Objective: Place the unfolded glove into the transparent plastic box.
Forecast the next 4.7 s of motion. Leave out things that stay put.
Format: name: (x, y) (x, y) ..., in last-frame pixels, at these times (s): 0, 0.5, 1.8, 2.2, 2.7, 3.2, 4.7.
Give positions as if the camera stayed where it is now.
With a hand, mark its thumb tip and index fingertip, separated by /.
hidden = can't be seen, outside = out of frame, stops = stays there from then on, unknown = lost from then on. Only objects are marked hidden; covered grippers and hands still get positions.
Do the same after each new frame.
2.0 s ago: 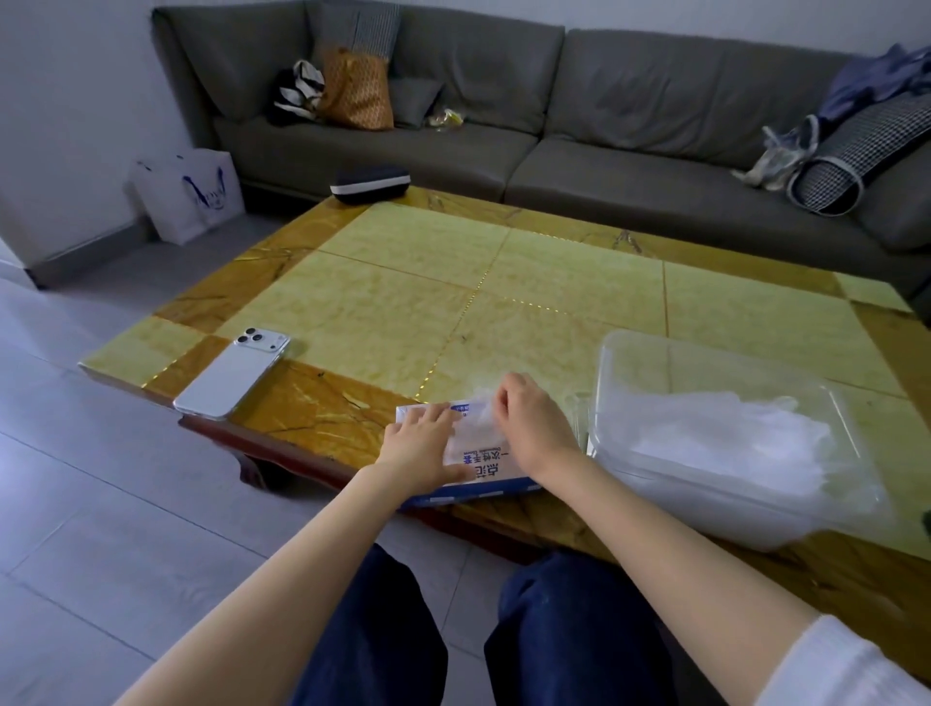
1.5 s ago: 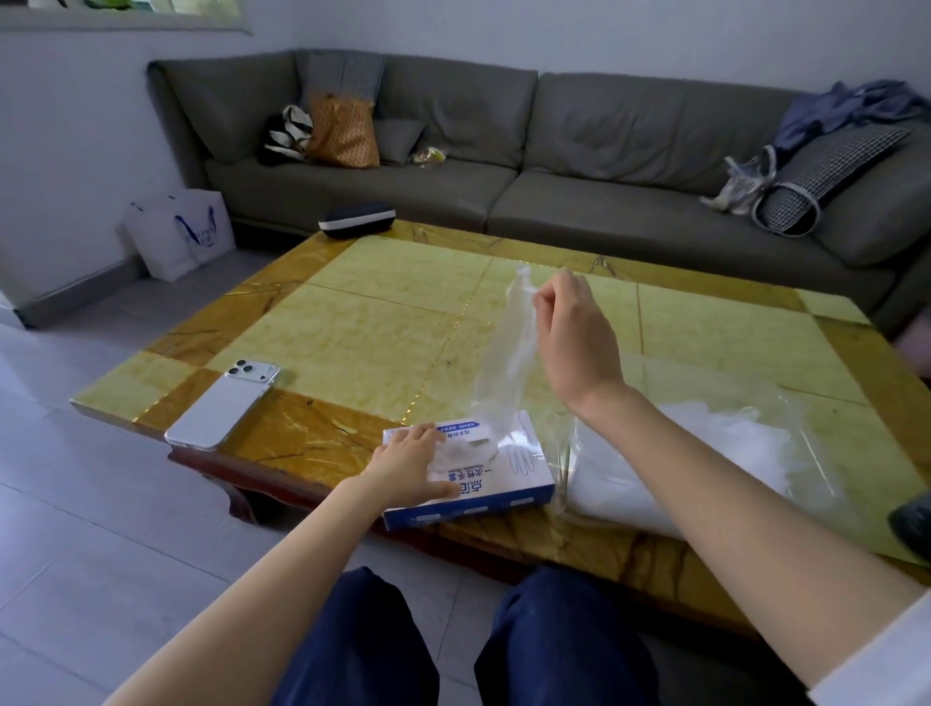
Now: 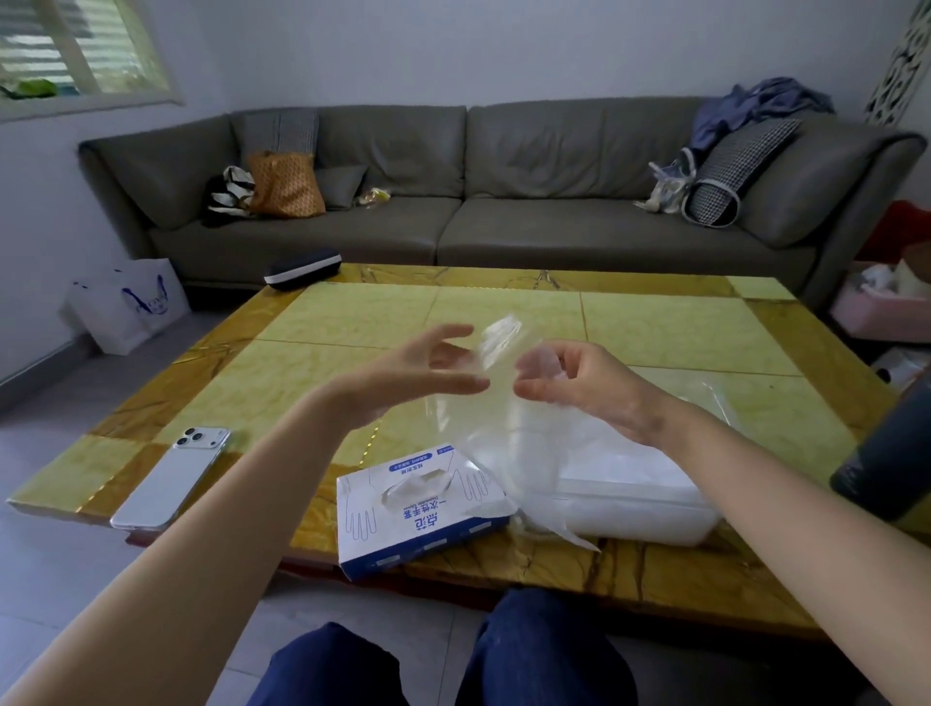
clear disposable plastic glove: (516, 422) (645, 330) (615, 455) (616, 451) hidden hidden hidden
clear disposable plastic glove: hidden hidden hidden hidden hidden (410, 486) (430, 436)
left hand: (497, 389)/(482, 344) (580, 301)/(567, 296) (553, 478)/(578, 453) (561, 481)/(582, 454) (442, 462)/(442, 427) (412, 528)/(397, 470) (453, 389)/(475, 400)
right hand: (511, 386)/(509, 370) (681, 280)/(678, 281) (629, 486)/(612, 461) (625, 477)/(616, 454) (474, 440)/(460, 437) (414, 469)/(421, 483) (480, 426)/(458, 419)

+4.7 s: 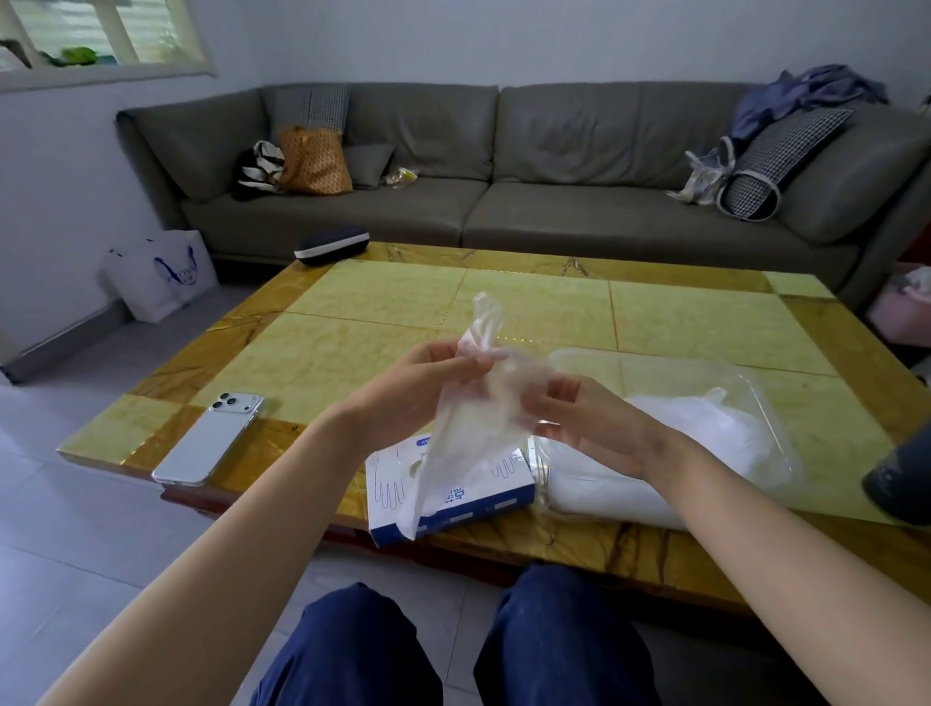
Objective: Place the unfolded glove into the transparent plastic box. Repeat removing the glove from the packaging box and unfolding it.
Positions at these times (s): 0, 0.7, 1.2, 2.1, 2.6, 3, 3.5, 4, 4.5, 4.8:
clear disposable plastic glove: (468, 408) (506, 430) (559, 405) (652, 398) (649, 425) (641, 440) (642, 440) hidden hidden hidden
left hand: (495, 363)/(517, 374) (526, 358)/(507, 314) (593, 356)/(589, 346) (596, 404)/(596, 413) (605, 386)/(622, 387) (584, 462)/(599, 433) (603, 442)/(611, 421) (449, 454)/(448, 430) (438, 481)/(429, 446) (438, 480)/(425, 444)
right hand: (519, 401)/(495, 394) (545, 389)/(562, 383) (603, 403)/(606, 386) (695, 394)/(677, 399) (662, 402)/(647, 386) (668, 459)/(641, 430) (685, 435)/(645, 417) (478, 437)/(453, 425) (440, 470)/(457, 472) (452, 452)/(457, 468)

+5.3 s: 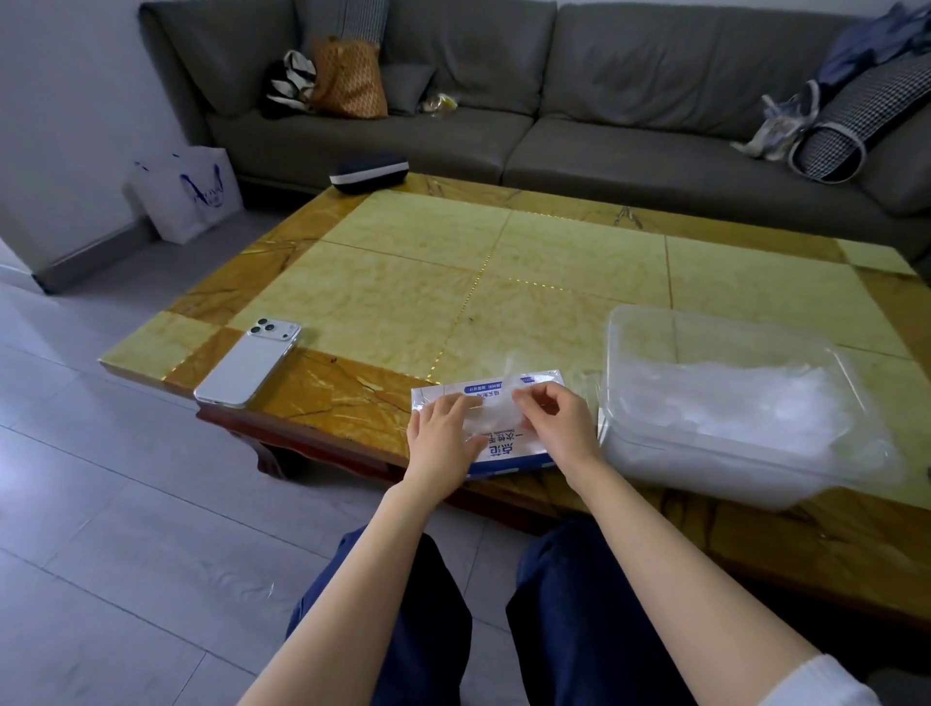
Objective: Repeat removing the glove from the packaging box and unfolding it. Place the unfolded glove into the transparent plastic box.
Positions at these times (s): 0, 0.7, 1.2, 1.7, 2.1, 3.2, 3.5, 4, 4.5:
clear disposable plastic glove: (499, 406) (539, 357) (546, 346) (549, 341) (553, 366) (572, 424) (661, 397) (779, 287) (730, 379)
left hand: (484, 429)/(479, 391) (489, 423)/(493, 412) (467, 340)/(467, 320) (564, 324)/(577, 326) (500, 342)/(496, 351) (654, 368)/(675, 316) (638, 335)/(627, 333) (693, 263)/(709, 269) (664, 414)/(662, 395)
right hand: (519, 390)/(517, 396) (577, 295)/(564, 309) (577, 278)/(579, 300) (575, 331)/(545, 341) (610, 317)/(607, 323) (647, 377)/(643, 372) (711, 359)/(702, 352) (814, 313)/(805, 307) (726, 415)/(719, 416)

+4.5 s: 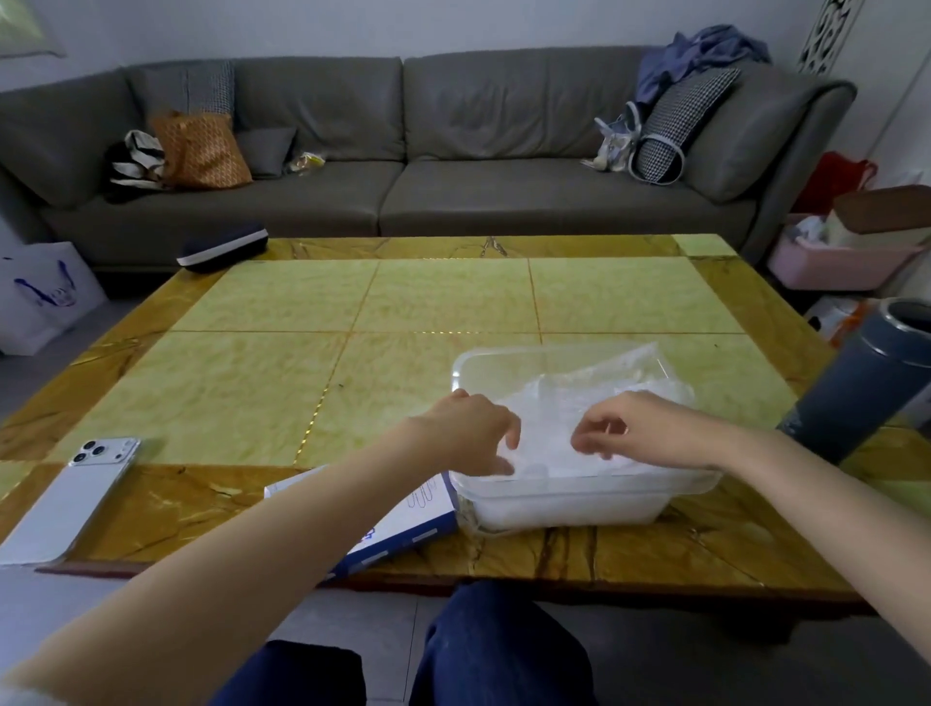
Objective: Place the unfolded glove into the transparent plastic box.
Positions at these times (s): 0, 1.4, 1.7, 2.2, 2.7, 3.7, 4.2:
clear disposable plastic glove: hidden hidden (351, 498) (355, 452) (409, 438) (363, 436) (399, 490)
left hand: (516, 456)/(516, 435) (402, 415)/(414, 396) (350, 515)/(337, 475) (354, 525)/(335, 475) (343, 451)/(311, 416) (336, 430)/(333, 428) (406, 418)/(413, 392)
right hand: (567, 446)/(565, 447) (433, 419)/(410, 405) (364, 490)/(351, 476) (373, 394)/(378, 422) (403, 367)/(411, 368) (421, 378)/(432, 348) (407, 398)/(427, 312)

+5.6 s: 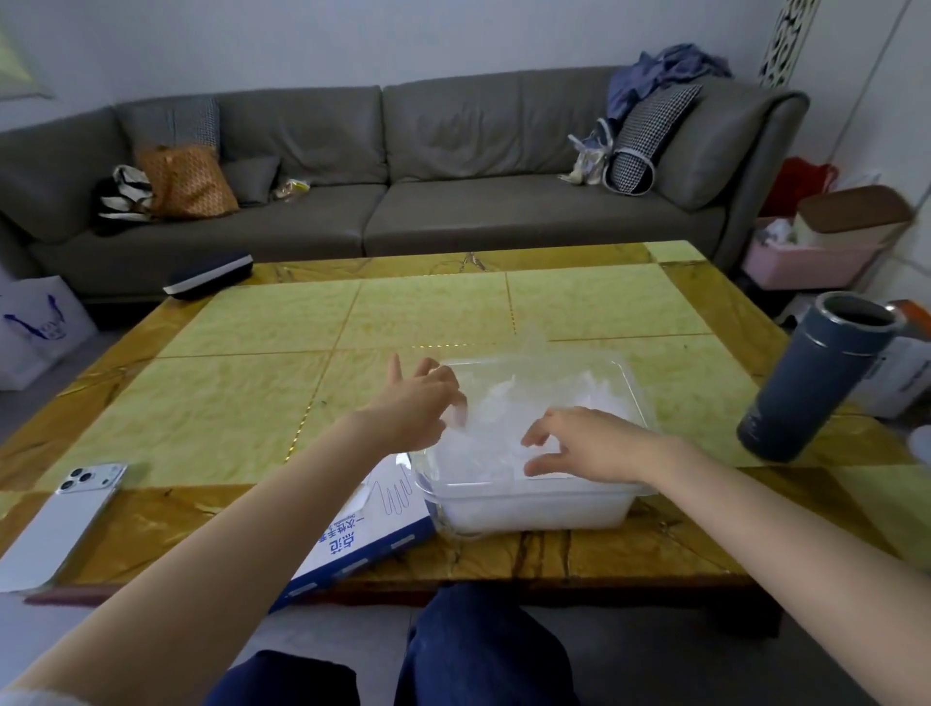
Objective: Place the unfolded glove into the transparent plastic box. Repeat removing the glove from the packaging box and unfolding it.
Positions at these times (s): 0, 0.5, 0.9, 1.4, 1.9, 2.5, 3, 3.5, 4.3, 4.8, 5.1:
clear disposable plastic glove: (516, 408) (534, 438) (528, 446) hidden hidden hidden hidden hidden hidden hidden hidden
clear disposable plastic glove: hidden hidden hidden hidden hidden (331, 512) (338, 434) (351, 428) (329, 488) (403, 479) (475, 428)
left hand: (439, 414)/(466, 419) (502, 465)/(506, 418) (477, 474)/(491, 428) (450, 387)/(456, 362) (324, 524)/(316, 489) (329, 528)/(314, 487) (327, 529)/(308, 484) (320, 420)/(312, 382) (292, 426)/(312, 426) (398, 389)/(410, 385) (448, 344)/(445, 343)
right hand: (522, 461)/(519, 439) (548, 464)/(527, 420) (566, 446)/(541, 437) (462, 391)/(442, 367) (358, 497)/(348, 496) (344, 486)/(348, 494) (369, 341)/(368, 348) (369, 368)/(371, 370) (352, 419)/(342, 422) (393, 399)/(394, 402) (487, 379)/(492, 365)

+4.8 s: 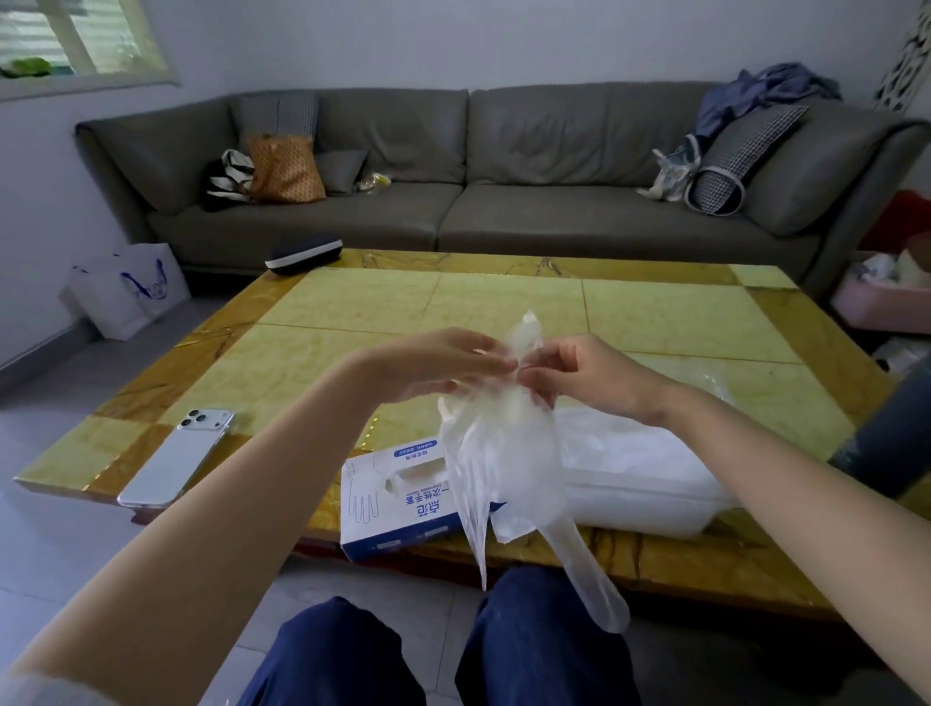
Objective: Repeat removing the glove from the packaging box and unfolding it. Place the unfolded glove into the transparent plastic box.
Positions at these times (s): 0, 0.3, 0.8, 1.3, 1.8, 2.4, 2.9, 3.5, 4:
clear disposable plastic glove: (512, 451) (577, 417) (644, 354) (620, 402) (611, 441) (608, 443) hidden hidden hidden
clear disposable plastic glove: hidden hidden hidden hidden hidden hidden hidden (410, 490) (453, 435)
left hand: (514, 370)/(519, 368) (558, 336)/(558, 333) (570, 352)/(568, 349) (538, 388)/(577, 403) (558, 459)/(573, 426) (575, 446)/(581, 413) (416, 470)/(410, 439) (414, 511)/(392, 458) (417, 513)/(394, 460)
right hand: (513, 377)/(509, 381) (592, 372)/(599, 360) (650, 390)/(646, 378) (610, 413)/(601, 417) (639, 467)/(606, 431) (631, 451)/(610, 414) (456, 469)/(427, 456) (418, 476)/(426, 496) (497, 377)/(490, 390)

